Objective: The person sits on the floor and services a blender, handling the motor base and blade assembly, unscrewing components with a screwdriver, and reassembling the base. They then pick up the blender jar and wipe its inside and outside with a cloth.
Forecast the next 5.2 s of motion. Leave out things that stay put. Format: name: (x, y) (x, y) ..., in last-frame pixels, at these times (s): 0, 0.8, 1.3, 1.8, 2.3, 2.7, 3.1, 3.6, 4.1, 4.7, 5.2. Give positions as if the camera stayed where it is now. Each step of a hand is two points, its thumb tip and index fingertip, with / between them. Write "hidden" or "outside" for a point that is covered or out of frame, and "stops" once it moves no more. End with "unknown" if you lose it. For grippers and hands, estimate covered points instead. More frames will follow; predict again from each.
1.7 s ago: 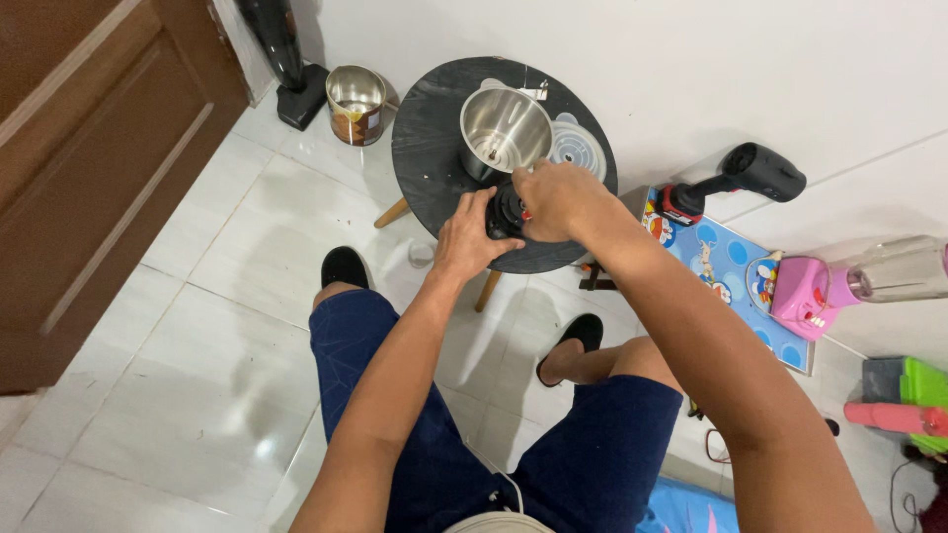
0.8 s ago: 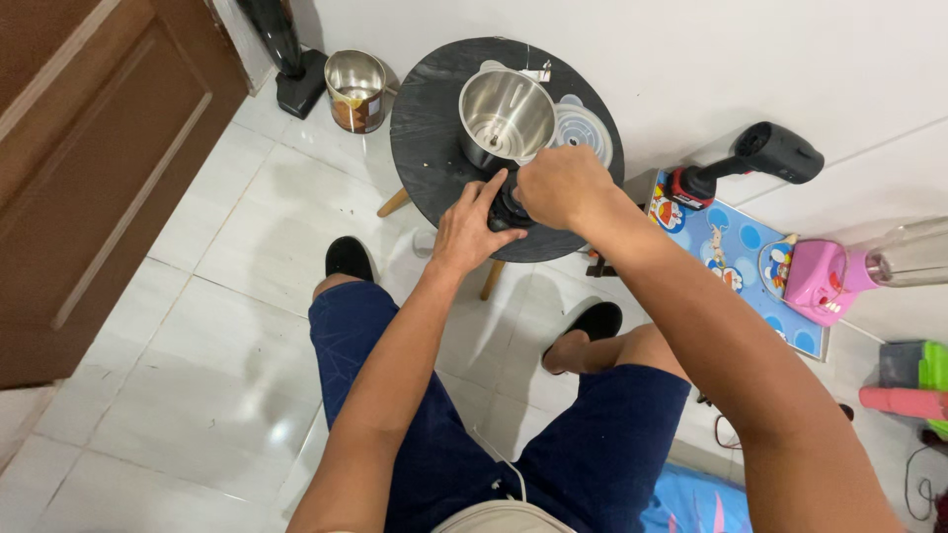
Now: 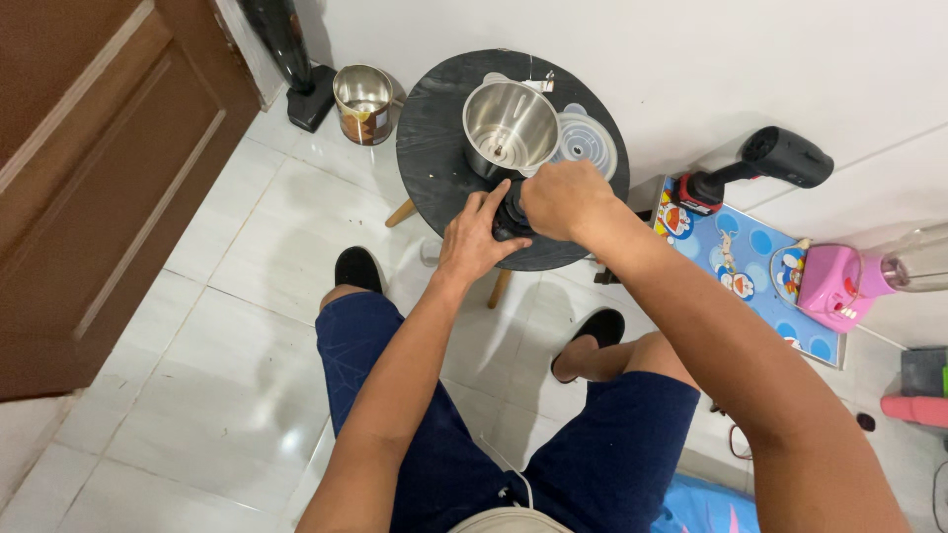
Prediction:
black and steel blender motor base: (511, 213) (513, 214) (512, 213) (509, 215) (512, 215) (512, 214) (514, 209) (511, 210) (512, 213) (514, 197) (519, 191)
flag-patterned screwdriver: (532, 211) (532, 213) hidden hidden hidden hidden hidden hidden hidden (592, 203) (576, 216)
left hand: (529, 246)/(508, 177) (531, 245)/(508, 176) (530, 246)/(507, 177) (529, 247)/(507, 178) (530, 246)/(506, 178) (529, 247)/(504, 180) (532, 242)/(501, 180) (530, 242)/(500, 180) (532, 242)/(500, 180) (527, 226)/(481, 180) (559, 260)/(547, 231)
right hand: (533, 213)/(550, 213) (536, 222)/(532, 181) (549, 220)/(550, 206) (528, 221)/(548, 209) (539, 219)/(532, 192) (539, 224)/(544, 205) (539, 218)/(543, 200) (528, 220)/(545, 211) (541, 227)/(530, 186) (591, 217)/(593, 202) (586, 224)/(585, 216)

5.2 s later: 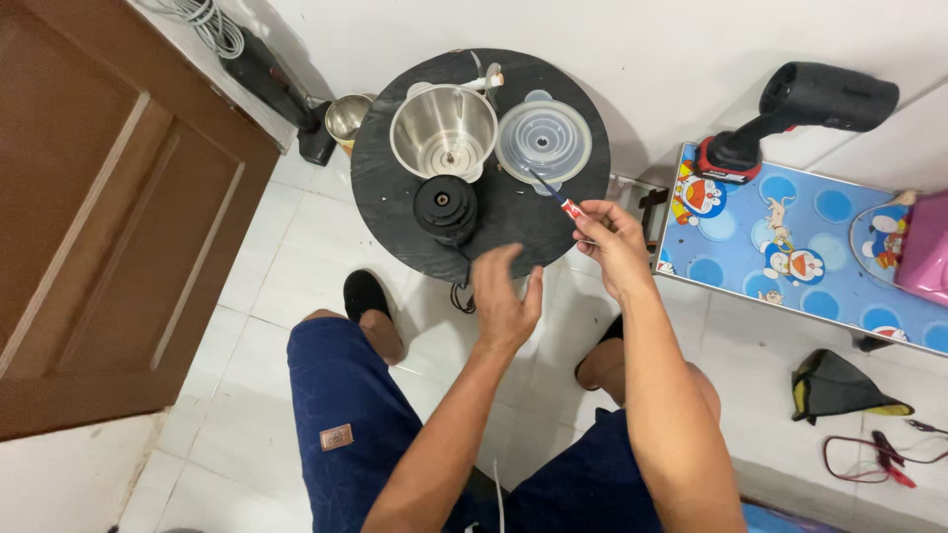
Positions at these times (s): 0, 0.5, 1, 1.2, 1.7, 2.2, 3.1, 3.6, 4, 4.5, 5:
flag-patterned screwdriver: (570, 209) (591, 198) (589, 245) (562, 235) (530, 198) (516, 203) (485, 136) (467, 133) (453, 142) (457, 146) (461, 152)
left hand: (539, 264)/(516, 236) (521, 195)/(517, 186) (524, 230)/(529, 227) (492, 228)/(499, 226) (459, 200)/(473, 195) (469, 205)/(481, 204) (480, 186)/(483, 168) (480, 192)/(480, 171) (466, 186)/(476, 167) (462, 192)/(477, 168) (463, 198)/(476, 169)
right hand: (581, 216)/(582, 208) (604, 210)/(603, 202) (602, 259)/(601, 240) (573, 246)/(572, 229) (546, 209)/(543, 193) (534, 213)/(525, 195) (492, 134)/(482, 85) (471, 135)/(455, 84) (457, 146)/(438, 102) (462, 152)/(442, 111) (465, 158)/(447, 121)

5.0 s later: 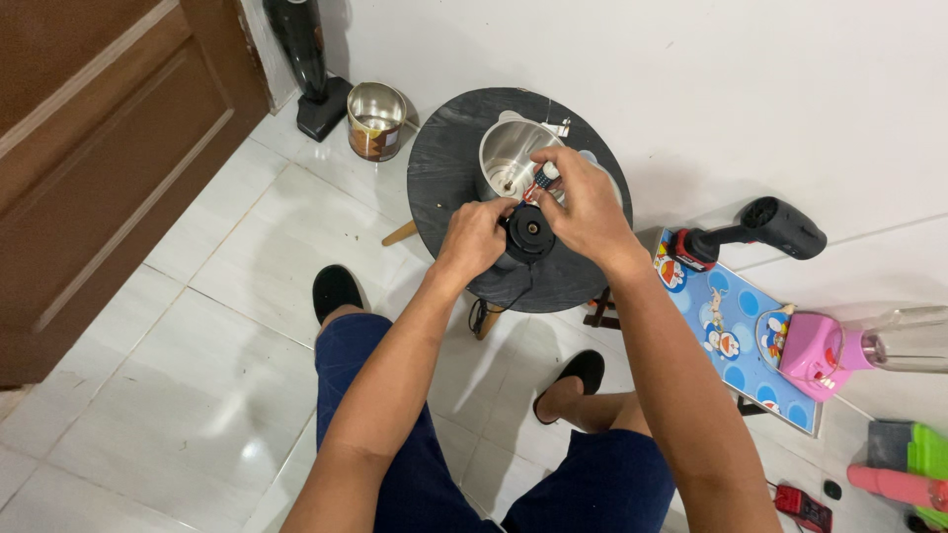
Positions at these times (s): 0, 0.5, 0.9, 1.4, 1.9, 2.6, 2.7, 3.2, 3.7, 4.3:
flag-patterned screwdriver: (538, 187) (522, 202) (527, 201) (525, 185) (526, 202) (527, 201) (532, 191) (525, 204) stops
left hand: (496, 224)/(516, 201) (504, 223)/(518, 200) (524, 213)/(521, 205) stops
right hand: (538, 192)/(537, 156) (515, 186)/(556, 180) (526, 178)/(559, 181) (520, 192)/(538, 165) (520, 185)/(560, 187) (529, 178)/(567, 189) (521, 195)/(533, 156) (528, 187)/(567, 195) (524, 196)/(543, 181) (527, 191)/(530, 185)

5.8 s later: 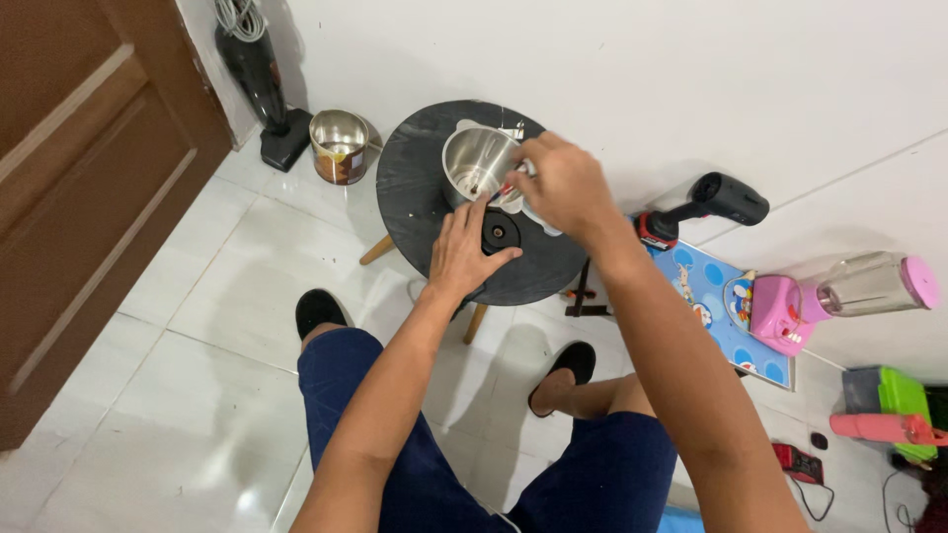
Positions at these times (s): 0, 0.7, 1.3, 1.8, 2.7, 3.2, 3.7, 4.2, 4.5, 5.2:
black and steel blender motor base: (499, 234) (470, 281) (542, 288) (631, 345) (650, 355) (649, 336) (587, 300) (470, 243) (479, 269) (448, 223)
flag-patterned screwdriver: (511, 185) (517, 262) (522, 259) stops
grey and yellow cloth: hidden (711, 413) (711, 413) (711, 413) (711, 419) (689, 406) (688, 328) (526, 279) (508, 282) (486, 245)
left hand: (520, 252)/(483, 189) (484, 315)/(452, 245) (558, 336)/(526, 258) (622, 312)/(636, 333) (638, 328)/(643, 350) (636, 316)/(639, 332) (589, 278)/(603, 273) (488, 256)/(485, 243) (462, 254)/(477, 248) (457, 210)/(474, 219)
right hand: (509, 174)/(518, 162) (505, 273)/(518, 270) (585, 278)/(572, 254) (681, 355)/(675, 322) (658, 382)/(690, 375) (727, 413)/(724, 398) (636, 341)/(679, 298) (510, 325)/(512, 288) (532, 252)/(505, 257) (518, 209)/(493, 201)

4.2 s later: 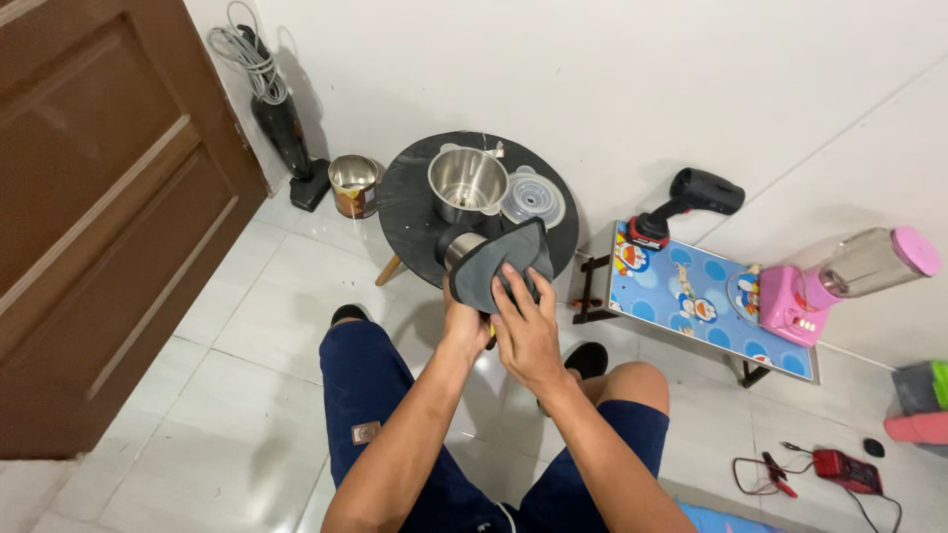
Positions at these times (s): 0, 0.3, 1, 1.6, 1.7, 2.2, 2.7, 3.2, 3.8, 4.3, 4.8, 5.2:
black and steel blender motor base: (462, 250) (472, 272) (444, 236) (445, 251) (445, 250) (439, 270) (451, 266) (460, 268) (444, 235) (456, 276) (450, 239) (458, 266)
grey and yellow cloth: (501, 266) (500, 283) (475, 250) (489, 253) (512, 250) (462, 258) (455, 227) (474, 223) (468, 240) (463, 214) (459, 280) (475, 245)
left hand: (478, 259)/(478, 251) (454, 258)/(471, 255) (449, 223)/(469, 232) (414, 222)/(460, 230) (410, 224)/(458, 232) (421, 228)/(463, 237) (429, 232)/(464, 237) (445, 233)/(465, 229) (434, 225)/(444, 220) (440, 231)/(440, 219) (421, 219)/(445, 223) (430, 233)/(455, 235)
right hand: (497, 315)/(494, 280) (523, 257)/(500, 265) (504, 218)/(484, 215) (523, 222)/(501, 225) (555, 230)/(520, 223) (484, 282)/(479, 237) (475, 255)/(472, 232) (479, 245)/(480, 220) (447, 262)/(476, 222) (451, 267)/(471, 220) (461, 333)/(455, 284) (476, 261)/(487, 223)

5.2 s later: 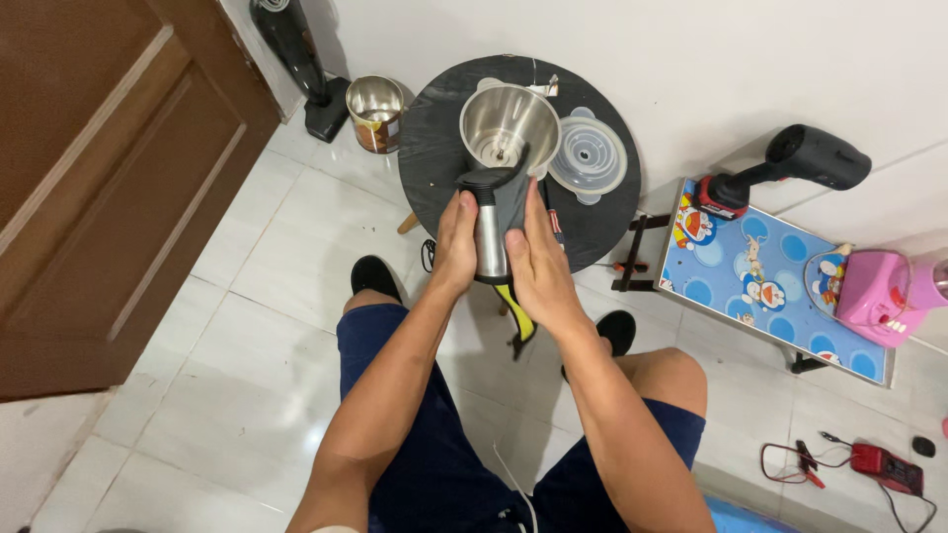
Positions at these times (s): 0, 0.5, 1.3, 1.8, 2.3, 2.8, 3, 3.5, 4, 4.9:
black and steel blender motor base: (489, 231) (484, 220) (492, 244) (489, 209) (502, 240) (488, 205) (495, 236) (494, 219) (494, 209) (497, 208)
grey and yellow cloth: (511, 222) (522, 263) (543, 210) (526, 223) (518, 208) (502, 237) (512, 218) (512, 244) (514, 272) (508, 274)
left hand: (459, 192)/(488, 191) (442, 185)/(494, 190) (466, 200)/(509, 204) (463, 179)/(491, 173) (504, 210)/(499, 192) (475, 185)/(480, 181) (496, 191)/(495, 188) (495, 183)/(492, 179) (501, 182)/(493, 186) (493, 179)/(491, 190)
right hand: (511, 236)/(528, 187) (547, 256)/(521, 241) (538, 236)/(515, 224) (511, 247)/(522, 215) (523, 237)/(545, 185) (497, 249)/(535, 193) (502, 240)/(529, 198) (496, 254)/(538, 201) (496, 252)/(536, 204) (492, 240)/(533, 189)

